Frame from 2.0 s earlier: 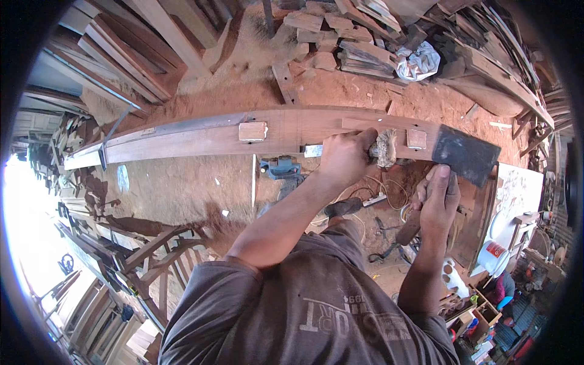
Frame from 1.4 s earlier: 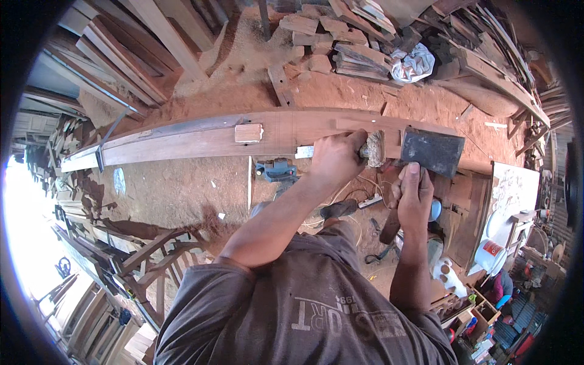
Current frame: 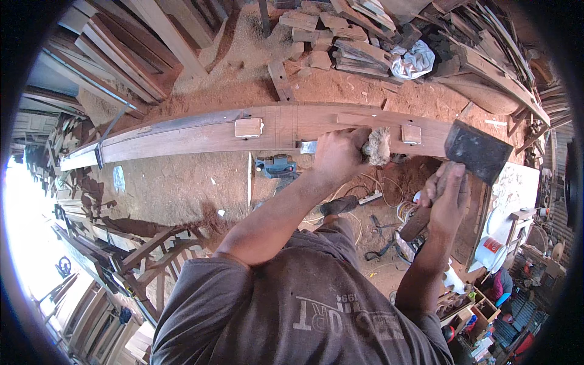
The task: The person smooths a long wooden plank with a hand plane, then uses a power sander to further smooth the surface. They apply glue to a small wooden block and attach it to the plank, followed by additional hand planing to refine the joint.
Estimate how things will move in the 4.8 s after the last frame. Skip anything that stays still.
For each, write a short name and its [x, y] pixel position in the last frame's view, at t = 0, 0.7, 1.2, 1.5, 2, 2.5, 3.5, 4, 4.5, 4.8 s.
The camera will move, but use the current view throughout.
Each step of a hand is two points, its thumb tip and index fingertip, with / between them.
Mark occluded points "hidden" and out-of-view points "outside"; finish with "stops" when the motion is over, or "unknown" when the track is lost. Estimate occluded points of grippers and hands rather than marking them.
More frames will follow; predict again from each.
axe with dark steel head: [472, 161] [410, 156] [411, 162] [423, 183] [432, 167] [402, 134] [470, 202] [434, 159] [456, 162] [444, 157]
chisel with frayed handle: [364, 147] [357, 146] [360, 145] [368, 163] [352, 137] [264, 103] [394, 151] [384, 149] [376, 143] [370, 144]
left hand: [374, 153]/[365, 139] [365, 148]/[363, 132] [359, 150]/[362, 135] [370, 170]/[374, 146] [361, 142]/[364, 126] [297, 96]/[293, 91] [397, 160]/[398, 142] [389, 154]/[387, 138] [378, 152]/[376, 135] [371, 150]/[369, 133]
right hand: [457, 164]/[438, 173] [399, 165]/[395, 171] [400, 169]/[389, 178] [413, 187]/[402, 199] [419, 175]/[408, 185] [383, 156]/[382, 165] [451, 202]/[436, 206] [423, 169]/[416, 183] [431, 164]/[421, 180] [419, 161]/[406, 172]

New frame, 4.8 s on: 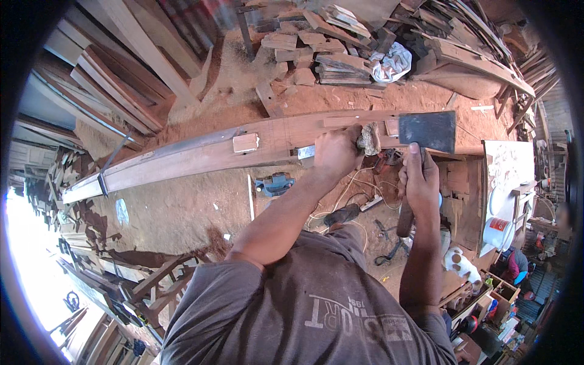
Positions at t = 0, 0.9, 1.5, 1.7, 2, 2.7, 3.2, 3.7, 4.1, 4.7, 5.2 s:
axe with dark steel head: [426, 139] [400, 194] [397, 189] [402, 189] [418, 129] stops
chisel with frayed handle: [358, 142] [364, 164] [327, 187] [314, 185] [318, 177] [318, 211] [300, 209] [304, 206] [293, 168] [276, 165] [276, 156]
small rectangular wooden strip: [341, 121] [341, 121] [341, 121] [341, 121] [341, 121] [338, 121] [303, 153] [299, 153] [302, 151] stops
left hand: [359, 149]/[355, 133] [365, 173]/[365, 151] [333, 192]/[327, 157] [315, 190]/[307, 153] [320, 187]/[306, 152] [319, 216]/[314, 203] [311, 200]/[307, 198] [313, 199]/[309, 196] [308, 154]/[303, 156] [294, 148]/[286, 149] [291, 142]/[287, 144]
right hand: [403, 147]/[395, 160] [395, 198]/[390, 214] [387, 203]/[388, 213] [395, 205]/[397, 207] [420, 154]/[424, 141] [352, 127]/[348, 112] [315, 159]/[309, 144] [314, 157]/[306, 145] [318, 159]/[308, 145] [352, 170]/[351, 164] [349, 153]/[348, 142]

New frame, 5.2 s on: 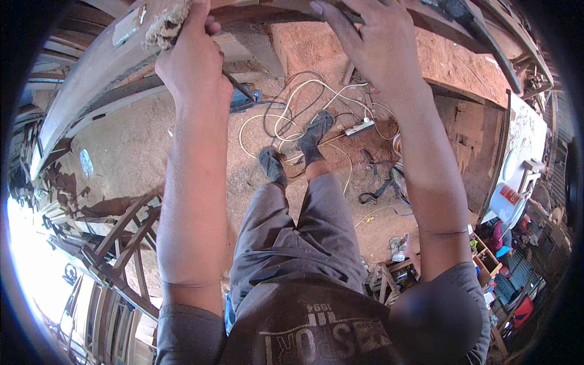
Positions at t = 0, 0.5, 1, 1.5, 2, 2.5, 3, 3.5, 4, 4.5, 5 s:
chisel with frayed handle: [178, 35] [185, 29] [206, 65] [192, 82] [197, 83] [197, 81] [198, 73] [189, 79] [187, 73] [194, 60] [221, 45]
small rectangular wooden strip: [226, 13] [221, 14] [217, 16] [230, 34] [235, 38] [233, 38] [229, 33] [233, 40] [232, 37] [221, 13] [235, 10]
left hand: [202, 5]/[200, 14] [213, 1]/[211, 9] [231, 30]/[228, 42] [223, 47]/[214, 54] [235, 51]/[228, 59] [227, 47]/[218, 55] [230, 42]/[230, 50] [223, 46]/[212, 57] [220, 45]/[215, 52] [226, 28]/[220, 32] [253, 19]/[251, 32]
right hand: [319, 9]/outside [265, 4]/outside [275, 23]/[268, 4] [272, 32]/outside [272, 35]/outside [257, 24]/outside [255, 15]/outside [260, 29]/outside [259, 30]/[255, 7] [255, 30]/[263, 11] [269, 34]/[263, 6]

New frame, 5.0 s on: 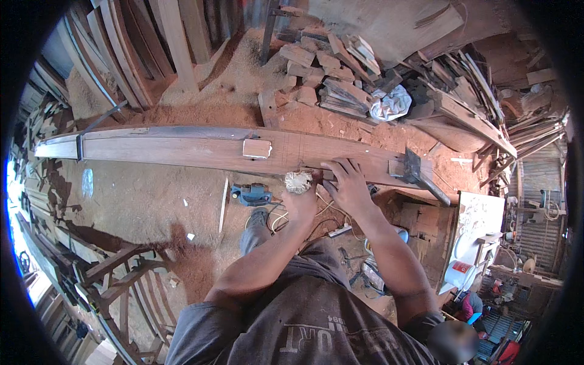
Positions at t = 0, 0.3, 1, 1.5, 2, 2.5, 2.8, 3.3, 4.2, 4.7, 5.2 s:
chisel with frayed handle: [297, 183] [289, 194] [193, 145] stops
small rectangular wooden strip: [317, 173] [317, 172] [317, 188] [362, 201] [332, 185] [314, 173] [313, 171] [311, 172] [305, 150] [287, 142] [283, 147]
left hand: [317, 174]/[311, 178] [310, 192]/[299, 190] [215, 152]/[214, 128] [206, 152]/[205, 131] [207, 156]/[205, 123] [216, 179]/[206, 152] [293, 204]/[288, 202] [309, 171]/[310, 180] [251, 189]/[247, 186] [245, 211]/[240, 207] [236, 214]/[231, 211]
right hand: [324, 186]/[325, 170] [325, 181]/[324, 166] [313, 204]/[317, 190] [361, 209]/[358, 199] [332, 195]/[337, 180] [322, 183]/[319, 170] [319, 182]/[317, 169] [322, 181]/[318, 168] [307, 159]/[310, 144] [290, 150]/[291, 136] [283, 157]/[287, 144]

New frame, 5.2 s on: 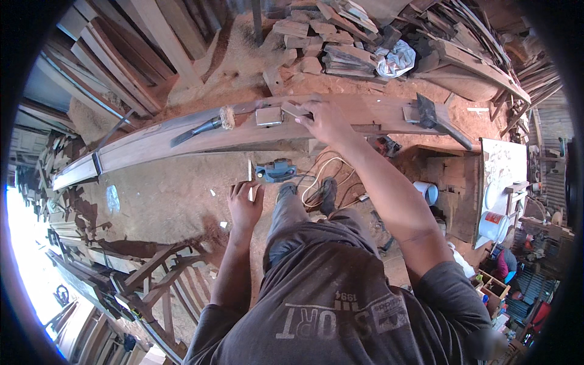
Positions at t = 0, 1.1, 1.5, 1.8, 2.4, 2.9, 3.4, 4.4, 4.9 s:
small rectangular wooden strip: [295, 110] [335, 152] [337, 147] [334, 151] [341, 165] [350, 166] [371, 150] [297, 104] [300, 114]
left hand: [262, 187]/[256, 184] [262, 197]/[257, 193] [266, 197]/[261, 192] [268, 200]/[262, 196] [262, 201]/[255, 198] [263, 202]/[257, 197] [267, 201]/[260, 196] [257, 221]/[251, 219] [307, 241]/[295, 226]
right hand: [297, 120]/[299, 107] [331, 155]/[338, 149] [335, 149]/[337, 151] [333, 155]/[336, 152] [350, 153]/[345, 154] [353, 156]/[351, 158] [372, 152]/[370, 152] [303, 118]/[300, 102] [294, 198]/[295, 194]

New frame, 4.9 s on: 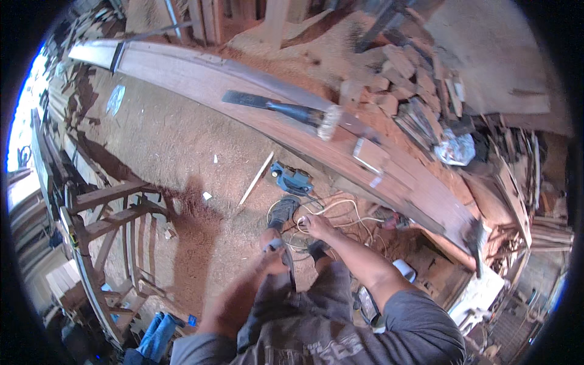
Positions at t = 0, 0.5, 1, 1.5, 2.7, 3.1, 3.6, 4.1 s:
blue electric planer: [292, 179] [291, 173] [309, 239] [454, 278] [409, 165] [452, 207] [419, 168] [449, 207]
left hand: [289, 268]/[283, 245] [281, 263]/[276, 247] [249, 223]/[246, 224] [319, 115]/[301, 95] [268, 96]/[254, 78] stops
right hand: [301, 220]/[304, 215] [289, 189]/[296, 177] [311, 262]/[320, 239] [438, 291]/[439, 267] [413, 182]/[414, 158] [456, 220]/[457, 200] [416, 184]/[415, 157] [454, 224]/[457, 200]

